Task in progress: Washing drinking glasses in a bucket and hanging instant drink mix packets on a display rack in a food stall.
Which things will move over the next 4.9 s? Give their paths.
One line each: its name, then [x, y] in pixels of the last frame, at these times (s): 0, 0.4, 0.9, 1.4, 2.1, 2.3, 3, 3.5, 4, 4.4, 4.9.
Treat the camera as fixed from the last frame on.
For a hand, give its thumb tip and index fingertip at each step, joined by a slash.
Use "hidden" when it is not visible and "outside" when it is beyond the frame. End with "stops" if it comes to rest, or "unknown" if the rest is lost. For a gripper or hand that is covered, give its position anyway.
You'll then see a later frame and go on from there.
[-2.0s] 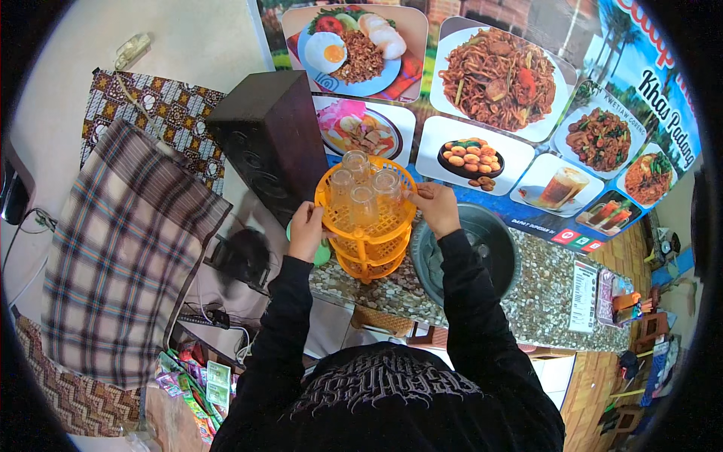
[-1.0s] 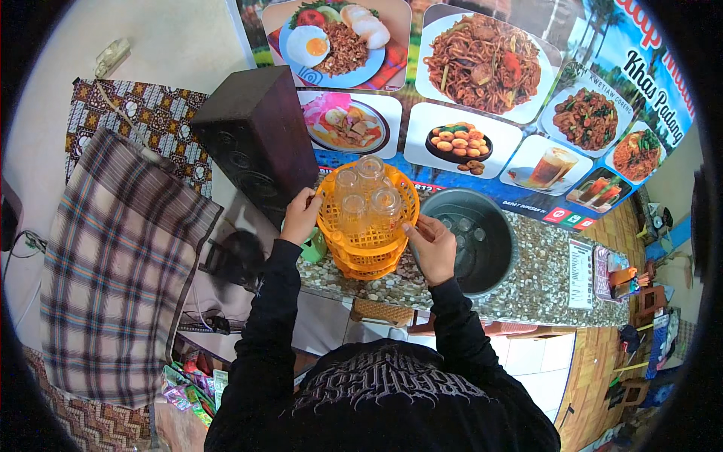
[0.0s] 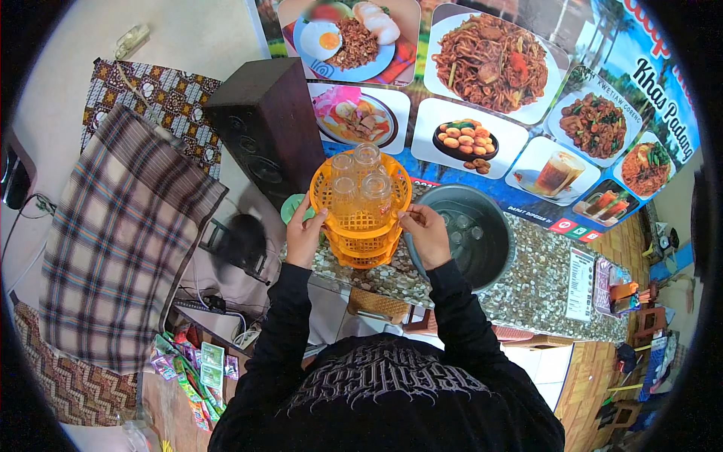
small clear drinking glass: [476, 234] [476, 234] [476, 234] [476, 234] [476, 234] [476, 234] [476, 234] [479, 240] [483, 245] [459, 268] [400, 280]
left hand: [324, 211]/[311, 192] [331, 214]/[321, 191] [331, 212]/[323, 197] [328, 226]/[319, 208] [406, 291]/[403, 273] [433, 287]/[433, 267] [462, 253]/[462, 230] [468, 251]/[468, 230] [467, 253]/[464, 231] [442, 289]/[437, 252] [395, 305]/[382, 268]
right hand: [402, 212]/[402, 210] [407, 234]/[412, 232] [408, 233]/[412, 231] [409, 238]/[412, 235] [436, 278]/[443, 269] [456, 285]/[463, 277] [471, 248]/[484, 232] [470, 244]/[480, 239] [479, 266]/[486, 243] [456, 290]/[465, 258] [407, 299]/[411, 265]

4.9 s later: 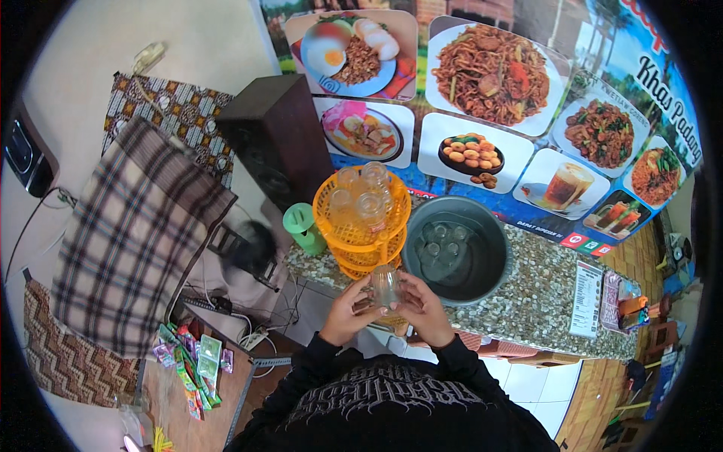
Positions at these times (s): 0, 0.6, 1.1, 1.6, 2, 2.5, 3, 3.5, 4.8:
small clear drinking glass: [385, 287] [351, 279] [352, 267] [351, 258] [356, 260] hidden hidden hidden hidden
left hand: [382, 312]/[374, 276] [352, 297]/[345, 266] [350, 281]/[345, 264] [351, 268]/[343, 249] [355, 273]/[353, 251] [355, 284]/[351, 262] [361, 301]/[358, 276] [391, 312]/[392, 286] [435, 301]/[437, 280]
right hand: [394, 306]/[401, 275] [359, 294]/[373, 268] [364, 282]/[371, 259] [361, 268]/[367, 248] [364, 261]/[368, 246] [359, 280]/[367, 259] [416, 308]/[425, 282] [451, 317]/[467, 293] [454, 308]/[468, 284]

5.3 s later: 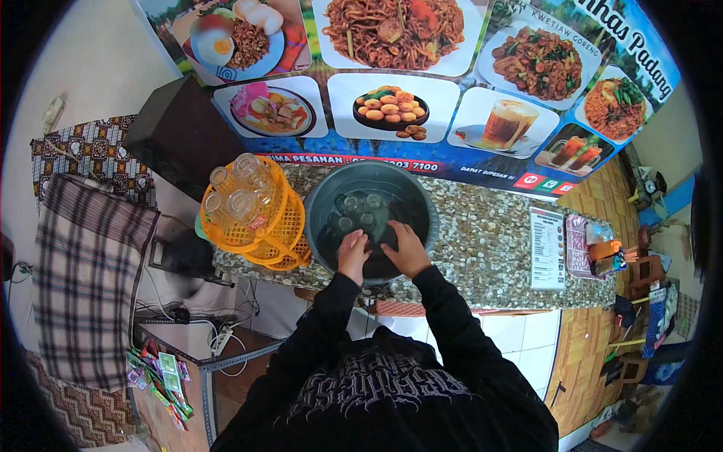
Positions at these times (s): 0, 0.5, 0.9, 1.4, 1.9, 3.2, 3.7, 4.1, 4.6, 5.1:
small clear drinking glass: [367, 221] [367, 221] [373, 227] [372, 224] [365, 234] [292, 266] [301, 239] [298, 236] [292, 232] [290, 229]
left hand: [365, 235]/[362, 229] [359, 233]/[361, 225] [360, 236]/[364, 226] [374, 236]/[365, 221] [366, 249]/[356, 220] [314, 276]/[297, 248] [322, 263]/[295, 231] [321, 257]/[291, 228] [317, 253]/[290, 227] [315, 253]/[291, 232]
right hand: [385, 243]/[389, 220] [374, 230]/[375, 210] [373, 237]/[378, 217] [376, 227]/[380, 215] [379, 248]/[378, 212] [318, 272]/[317, 237] [313, 243]/[309, 215] [310, 237]/[303, 212] [302, 232]/[298, 209] [296, 224]/[295, 208]

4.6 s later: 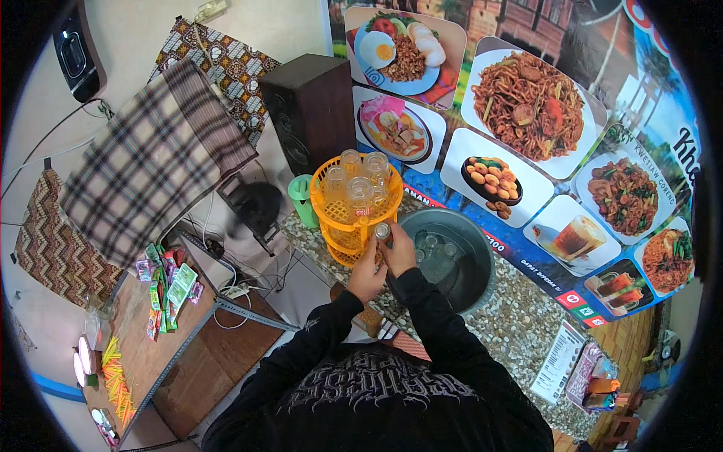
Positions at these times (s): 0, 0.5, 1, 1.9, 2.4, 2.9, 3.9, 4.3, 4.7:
small clear drinking glass: [416, 255] [416, 255] [416, 255] [416, 255] [416, 255] [416, 255] [431, 244] [416, 250] [397, 251]
left hand: [382, 264]/[371, 231] [380, 264]/[369, 236] [341, 251]/[338, 238] [344, 279]/[349, 266] [383, 289]/[389, 276] [407, 256]/[404, 245] [422, 258]/[423, 234] [403, 261]/[405, 233] [388, 266]/[388, 238]
right hand: [377, 241]/[384, 221] [374, 232]/[381, 219] [378, 234]/[386, 217] [379, 297]/[394, 282] [414, 309]/[428, 295] [412, 266]/[427, 252] [436, 252]/[447, 239] [421, 268]/[437, 240] [402, 273]/[416, 245]

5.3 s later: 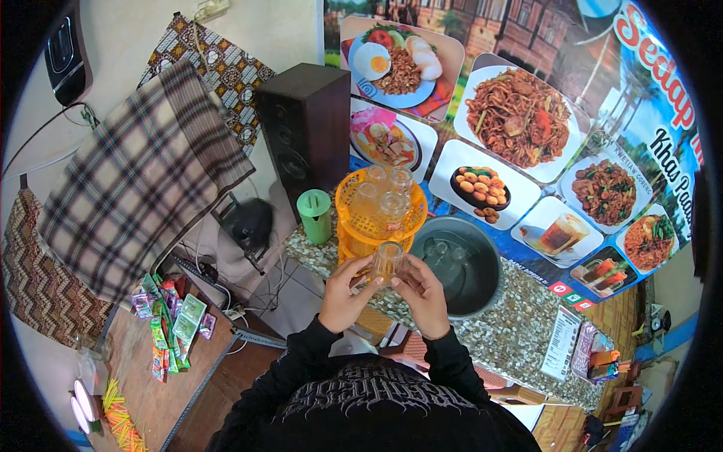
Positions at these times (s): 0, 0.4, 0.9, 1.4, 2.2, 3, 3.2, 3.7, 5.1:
small clear drinking glass: [387, 262] [362, 275] [356, 291] [360, 284] [366, 273] hidden hidden hidden hidden
left hand: [380, 281]/[373, 257] [353, 289]/[350, 268] [350, 301]/[349, 282] [354, 290]/[353, 272] [355, 269]/[352, 260] [348, 226]/[339, 211] [345, 221]/[339, 207] [334, 200]/[337, 187] [342, 266]/[329, 244]
right hand: [394, 283]/[402, 256] [367, 292]/[379, 268] [360, 303]/[367, 281] [363, 289]/[368, 272] [368, 282]/[373, 275] [420, 187]/[419, 183] [420, 190]/[418, 188] [417, 211]/[416, 206] [433, 263]/[432, 261]

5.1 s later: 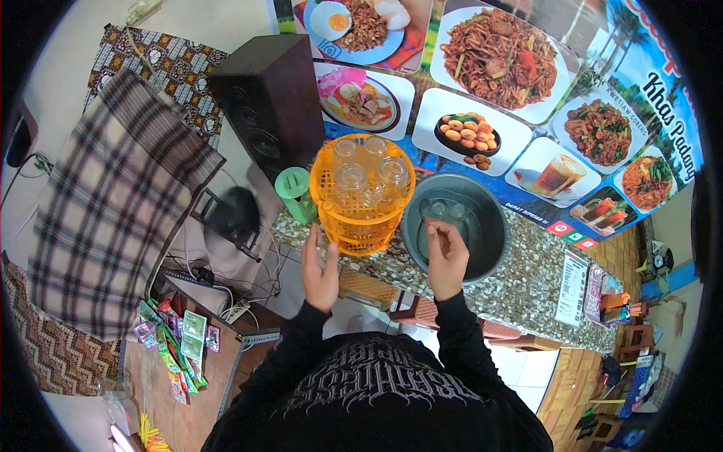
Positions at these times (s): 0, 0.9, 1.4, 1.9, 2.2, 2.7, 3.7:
small clear drinking glass: [456, 211] [456, 211] [446, 215] [444, 220] [449, 224] [447, 224] [376, 254]
left hand: [334, 248]/[315, 226] [463, 240]/[461, 217] [450, 228]/[438, 211] [446, 237]/[434, 213] [454, 240]/[445, 210] [442, 235]/[433, 205] [375, 267]/[364, 243]
right hand: [433, 229]/[431, 226] [489, 235]/[492, 228] [454, 226]/[458, 208] [443, 227]/[449, 212] [452, 227]/[457, 217] [460, 232]/[456, 215] [387, 266]/[386, 243]

